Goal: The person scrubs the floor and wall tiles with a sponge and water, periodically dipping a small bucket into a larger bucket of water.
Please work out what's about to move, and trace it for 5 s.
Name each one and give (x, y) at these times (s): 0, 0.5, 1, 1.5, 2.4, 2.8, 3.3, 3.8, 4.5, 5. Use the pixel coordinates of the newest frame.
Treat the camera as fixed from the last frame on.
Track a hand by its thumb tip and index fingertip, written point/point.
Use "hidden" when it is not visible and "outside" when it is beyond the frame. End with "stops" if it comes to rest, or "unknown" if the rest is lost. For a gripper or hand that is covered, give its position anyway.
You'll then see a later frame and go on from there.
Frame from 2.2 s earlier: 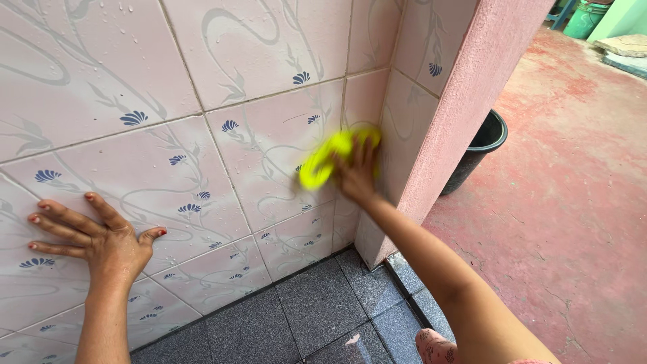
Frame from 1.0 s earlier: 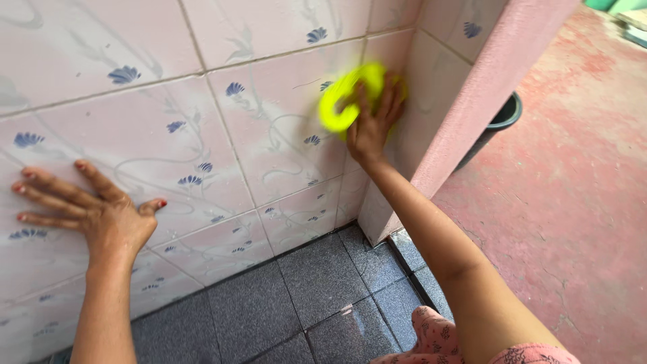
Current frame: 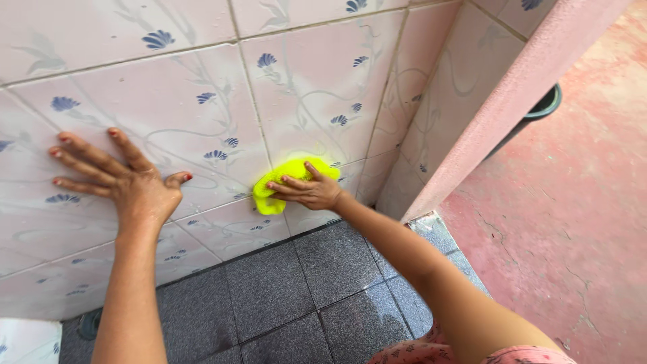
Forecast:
neon yellow mesh sponge: (291, 180) (395, 92) (399, 163) (382, 135) (289, 195) (267, 155) (308, 133) (267, 156) (144, 103) (194, 134)
left hand: (183, 175)/(108, 145) (183, 172)/(108, 142) (177, 181)/(114, 154) (187, 176)/(149, 151) (191, 178)/(168, 157) (176, 179)/(146, 156) (284, 206)/(266, 152) (239, 174)/(252, 144) (154, 142)/(161, 115) (213, 145)/(219, 128)
right hand: (291, 190)/(272, 187) (396, 110)/(394, 87) (387, 182)/(374, 177) (371, 145)/(390, 130) (266, 192)/(302, 185) (257, 157)/(221, 133) (308, 115)/(312, 80) (300, 159)/(274, 141) (335, 83)/(340, 35) (331, 90)/(338, 43)

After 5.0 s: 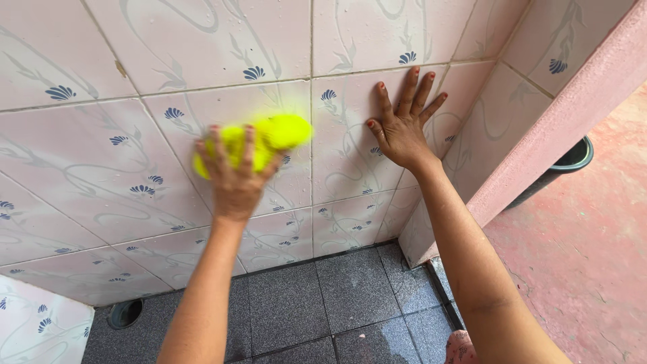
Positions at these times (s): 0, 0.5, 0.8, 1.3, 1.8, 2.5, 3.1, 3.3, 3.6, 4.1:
neon yellow mesh sponge: (255, 144) (275, 127) (231, 125) (194, 128) (39, 121) (270, 111) (317, 116) (193, 105) (112, 136) (196, 141)
left hand: (266, 155)/(277, 141) (274, 146)/(277, 129) (240, 149)/(215, 132) (214, 157)/(203, 138) (106, 144)/(59, 122) (265, 137)/(275, 119) (308, 126)/(337, 109) (200, 137)/(197, 113) (152, 156)/(129, 140) (205, 164)/(209, 152)
right hand: (369, 120)/(380, 83) (355, 138)/(380, 83) (357, 135)/(390, 83) (361, 135)/(394, 83) (360, 136)/(393, 86) stops

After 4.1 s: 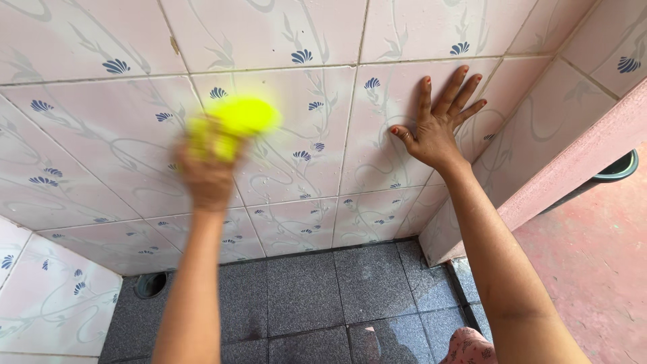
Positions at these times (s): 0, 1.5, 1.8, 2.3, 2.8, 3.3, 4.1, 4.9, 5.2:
neon yellow mesh sponge: (231, 123) (285, 170) (281, 133) (339, 148) (380, 185) (410, 32) (477, 84) (528, 116) (450, 211)
left hand: (236, 147)/(242, 135) (270, 174)/(303, 178) (277, 150)/(278, 136) (330, 159)/(357, 153) (378, 197)/(403, 192) (410, 61)/(444, 37) (489, 108)/(510, 92) (520, 153)/(519, 115) (458, 225)/(450, 202)
right hand: (390, 130)/(428, 81) (389, 129)/(428, 81) (393, 132)/(431, 83) (527, 91)/(530, 61) (599, 80)/(632, 45) (588, 88)/(615, 51) (582, 86)/(613, 50) (602, 88)/(629, 54) (604, 92)/(627, 59)

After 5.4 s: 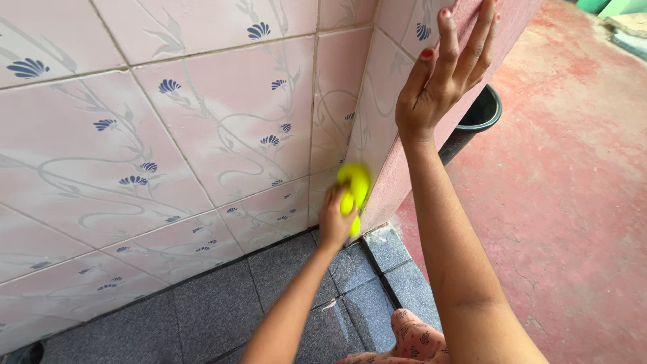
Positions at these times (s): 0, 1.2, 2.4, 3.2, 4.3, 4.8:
neon yellow mesh sponge: (353, 192) (337, 70) (218, 203) (269, 186) (182, 118) (191, 175)
left hand: (354, 204)/(345, 179) (340, 97)/(362, 74) (227, 212)/(244, 199) (275, 198)/(297, 186) (191, 177)/(216, 158) (189, 188)/(209, 175)
right hand: (432, 48)/(442, 15) (438, 45)/(456, 11) (451, 44)/(466, 11) (441, 47)/(458, 13) (439, 55)/(457, 18) (332, 73)/(340, 20)

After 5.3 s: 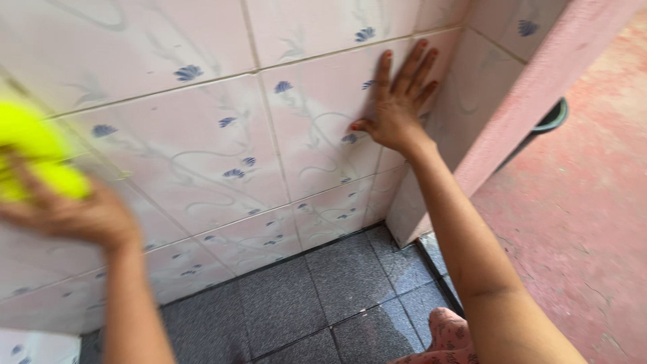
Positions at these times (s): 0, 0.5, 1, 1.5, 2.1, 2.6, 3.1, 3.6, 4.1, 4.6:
neon yellow mesh sponge: (207, 152) (112, 133) (86, 149) outside (239, 194) outside (7, 339) (176, 214) outside (205, 241)
right hand: (348, 130)/(391, 54) (351, 123)/(391, 56) (294, 104)/(295, 55) (234, 67)/(206, 28) (233, 59)/(211, 24) (238, 59)/(214, 25) (245, 56)/(222, 20) (249, 51)/(227, 17) (249, 53)/(225, 18) (250, 56)/(228, 22)

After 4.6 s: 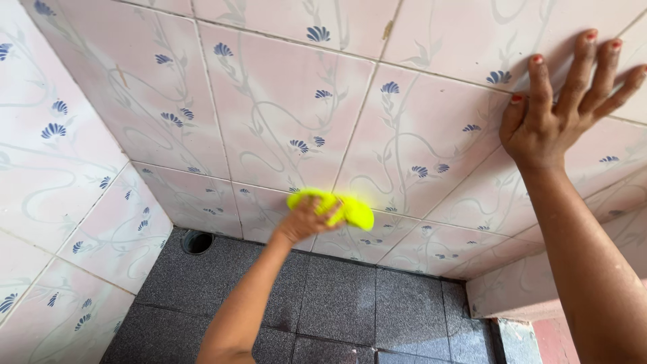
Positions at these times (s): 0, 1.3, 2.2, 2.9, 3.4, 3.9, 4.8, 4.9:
neon yellow mesh sponge: (332, 207) (300, 173) (256, 198) (326, 92) (385, 211) (527, 139) (300, 105) (365, 132)
left hand: (324, 212)/(346, 215) (302, 185)/(301, 178) (263, 207)/(238, 196) (336, 124)/(332, 108) (371, 213)/(393, 223) (502, 156)/(533, 151) (306, 139)/(298, 113) (361, 152)/(364, 138)
right hand: (523, 95)/(535, 60) (531, 93)/(538, 56) (533, 84)/(543, 53) (551, 95)/(562, 63) (524, 163)/(517, 143) (581, 207)/outside (579, 216)/outside (579, 218)/outside

